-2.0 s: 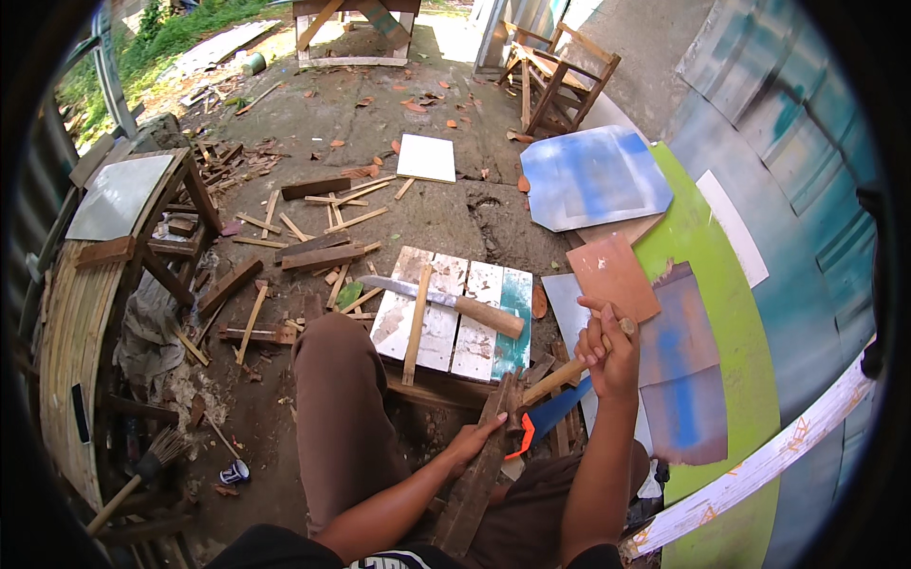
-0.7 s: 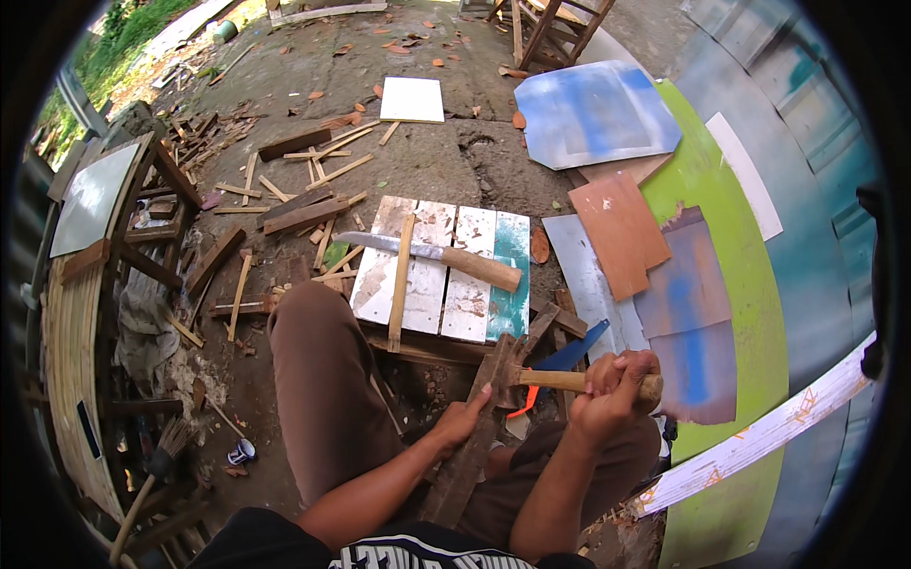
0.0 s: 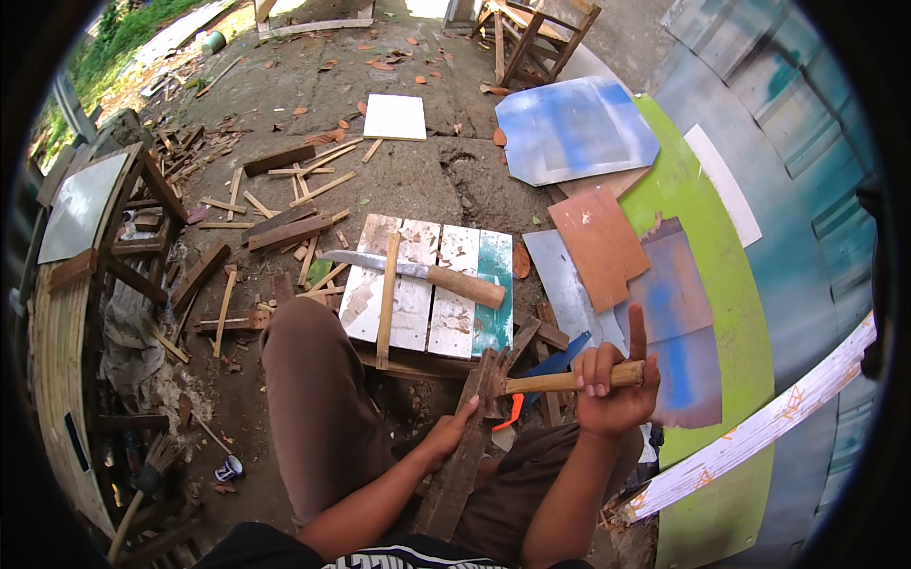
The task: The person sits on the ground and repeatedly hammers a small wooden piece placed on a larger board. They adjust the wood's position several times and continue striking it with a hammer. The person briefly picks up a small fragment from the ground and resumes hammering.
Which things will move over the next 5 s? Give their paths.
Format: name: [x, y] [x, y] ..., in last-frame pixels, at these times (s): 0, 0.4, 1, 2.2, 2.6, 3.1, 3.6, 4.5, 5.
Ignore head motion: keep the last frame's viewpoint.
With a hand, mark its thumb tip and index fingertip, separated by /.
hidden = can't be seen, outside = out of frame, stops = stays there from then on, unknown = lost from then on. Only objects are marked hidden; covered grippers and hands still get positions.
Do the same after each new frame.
claw hammer with wooden handle: [552, 383] [556, 370] [544, 364] [529, 375] [530, 351] [524, 357] [565, 359] [604, 346] [593, 357]
dark brown wooden plank: [464, 452] [468, 447] [467, 448] [468, 430] [469, 434] [466, 432] [459, 424] [477, 330] [482, 329]
left hand: [474, 398]/[485, 427] [485, 390]/[493, 415] [478, 398]/[479, 414] [468, 433]/[453, 450] [468, 430]/[460, 447] [468, 426]/[460, 440] [466, 433]/[443, 433] [466, 344]/[436, 322] [462, 336]/[442, 313]
right hand: [661, 353]/[631, 300] [662, 317]/[636, 300] [655, 306]/[624, 324] [655, 371]/[607, 387] [634, 276]/[603, 294] [618, 278]/[588, 304] [674, 309]/[650, 323] [705, 350]/[686, 355] [689, 375]/[678, 384]

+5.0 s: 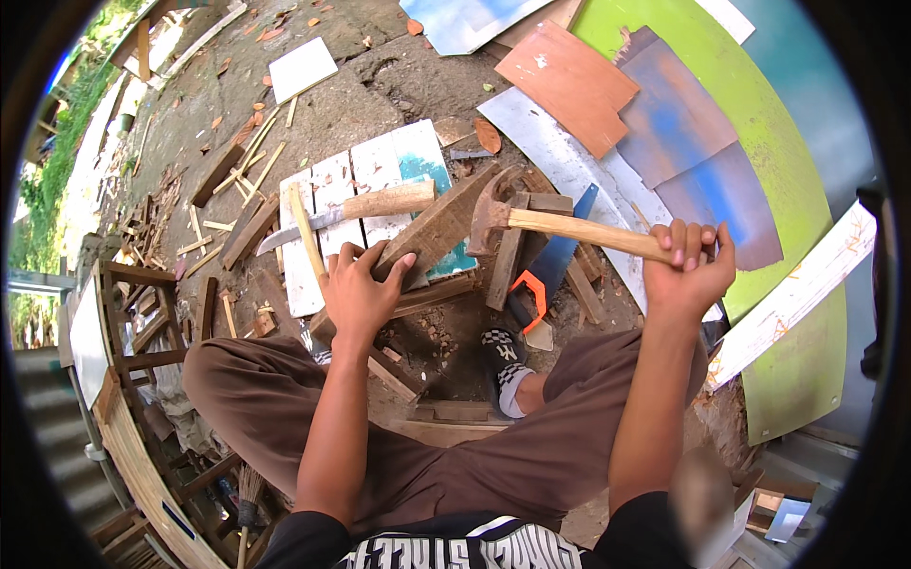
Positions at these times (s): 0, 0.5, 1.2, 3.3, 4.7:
claw hammer with wooden handle: [576, 229] [569, 217] [511, 217] [515, 256] [556, 302]
dark brown wooden plank: [424, 245] [419, 240] [414, 235] [377, 204] [377, 204]
left hand: [411, 261]/[381, 245] [407, 256]/[378, 247] [406, 251]/[379, 246] [457, 285]/[460, 279] [608, 403]/[635, 384]
right hand: [725, 223]/[711, 241] [714, 198]/[693, 219] [634, 215]/[605, 251] [587, 283]/[592, 262] [633, 438]/[655, 438]

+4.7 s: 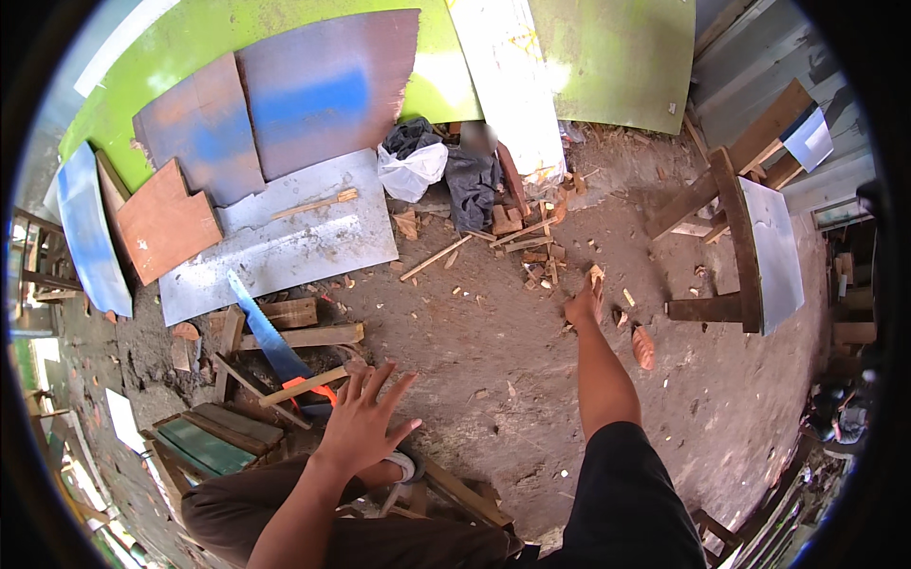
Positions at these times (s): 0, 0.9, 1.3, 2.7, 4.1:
dark brown wooden plank: [235, 421] [235, 421] [235, 421] [235, 421] [303, 393]
small wood block: [595, 280] [562, 331] [474, 374] outside [184, 484]
left hand: [414, 422]/[410, 375] [431, 420]/[428, 385] [454, 412]/[445, 366] [213, 566]/[189, 551] [249, 521]/[218, 506]
right hand: [569, 302]/[588, 272] [546, 335]/[550, 321] [487, 375]/[480, 355] outside/[155, 568] [196, 489]/[183, 483]

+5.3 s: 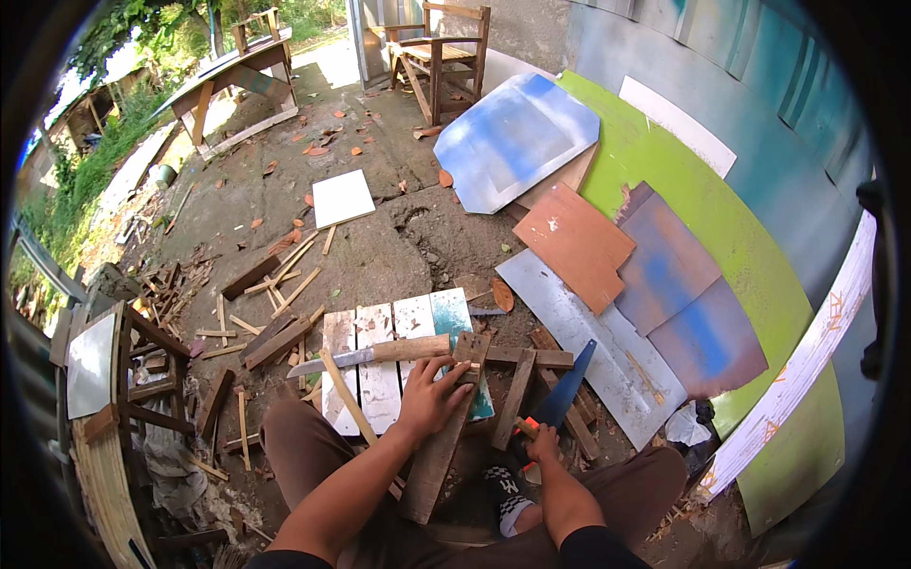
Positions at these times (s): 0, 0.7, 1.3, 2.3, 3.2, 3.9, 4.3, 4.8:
claw hammer with wooden handle: [530, 431] [604, 414] [528, 315] [523, 316] [529, 326] [529, 325] [515, 321] [496, 345]
dark brown wooden plank: [446, 427] [472, 430] [488, 430] [491, 437] [493, 440] [481, 436] [477, 403] [492, 439]
small wood block: [468, 371] [447, 377] [434, 376] [431, 372] [437, 373] [442, 382] [442, 424] [442, 424]
left hand: [466, 386]/[468, 363] [469, 383]/[462, 359] [469, 380]/[462, 353] [471, 380]/[464, 357] [473, 385]/[470, 358] [467, 386]/[455, 356] [470, 460]/[432, 430] [468, 466]/[432, 447]
right hand: [523, 445]/[538, 429] [654, 373]/[634, 390] [519, 232]/[517, 262] [533, 214]/[530, 241] [556, 219]/[547, 251] [566, 233]/[555, 272] [553, 227]/[544, 260] [507, 250]/[510, 285]

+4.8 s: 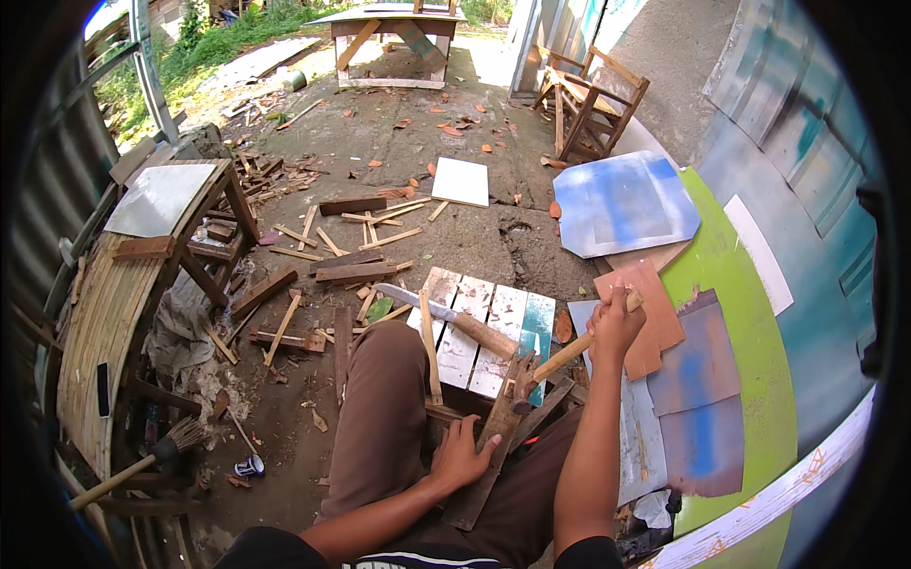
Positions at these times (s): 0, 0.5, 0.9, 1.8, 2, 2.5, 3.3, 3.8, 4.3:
claw hammer with wooden handle: [565, 354] [570, 355] [569, 352] [572, 347] [571, 360] [565, 351] [559, 359] [552, 369] [525, 406]
left hand: [499, 441]/[474, 414] [512, 390]/[515, 378] [513, 392]/[515, 381] [511, 397]/[512, 380] [510, 397]/[513, 379] [510, 397]/[511, 377] [498, 414]/[489, 405] [495, 458]/[478, 473] [507, 462]/[495, 479]
right hand: [622, 281]/[613, 306] [626, 282]/[617, 304] [621, 278]/[613, 295] [617, 276]/[612, 291] [616, 285]/[613, 297] [617, 272]/[609, 293] [612, 281]/[601, 309] [611, 301]/[598, 327] [568, 390]/[555, 409]

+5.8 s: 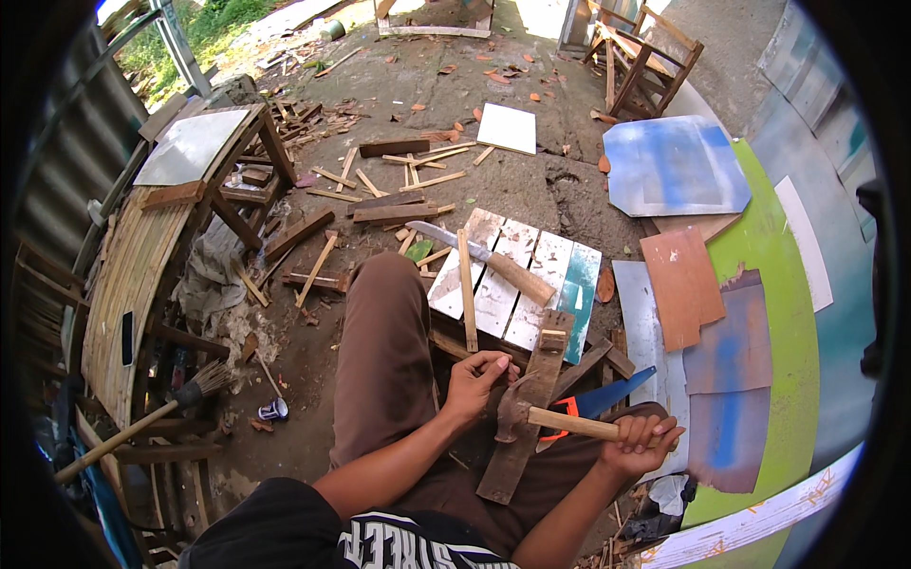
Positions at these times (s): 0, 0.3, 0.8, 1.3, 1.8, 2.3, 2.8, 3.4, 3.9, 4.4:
claw hammer with wooden handle: [572, 424] [570, 424] [576, 440] [574, 442] [585, 433] [623, 341] [593, 301] [587, 286] [596, 301] [591, 318]
left hand: [503, 357]/[511, 360] [503, 358]/[508, 359] [512, 359]/[518, 357] [482, 392]/[480, 391] [519, 369]/[519, 366] [553, 362]/[547, 330] [549, 352]/[547, 325] [550, 348]/[545, 324] [544, 361]/[534, 340] [532, 419]/[520, 421]
right hand: [684, 429]/[657, 436] [682, 424]/[654, 432] [683, 402]/[659, 416] [682, 404]/[656, 418] [690, 394]/[663, 408] [708, 273]/[685, 294] [631, 201]/[625, 230] [614, 185]/[611, 212] [641, 212]/[636, 240] [639, 236]/[633, 263]

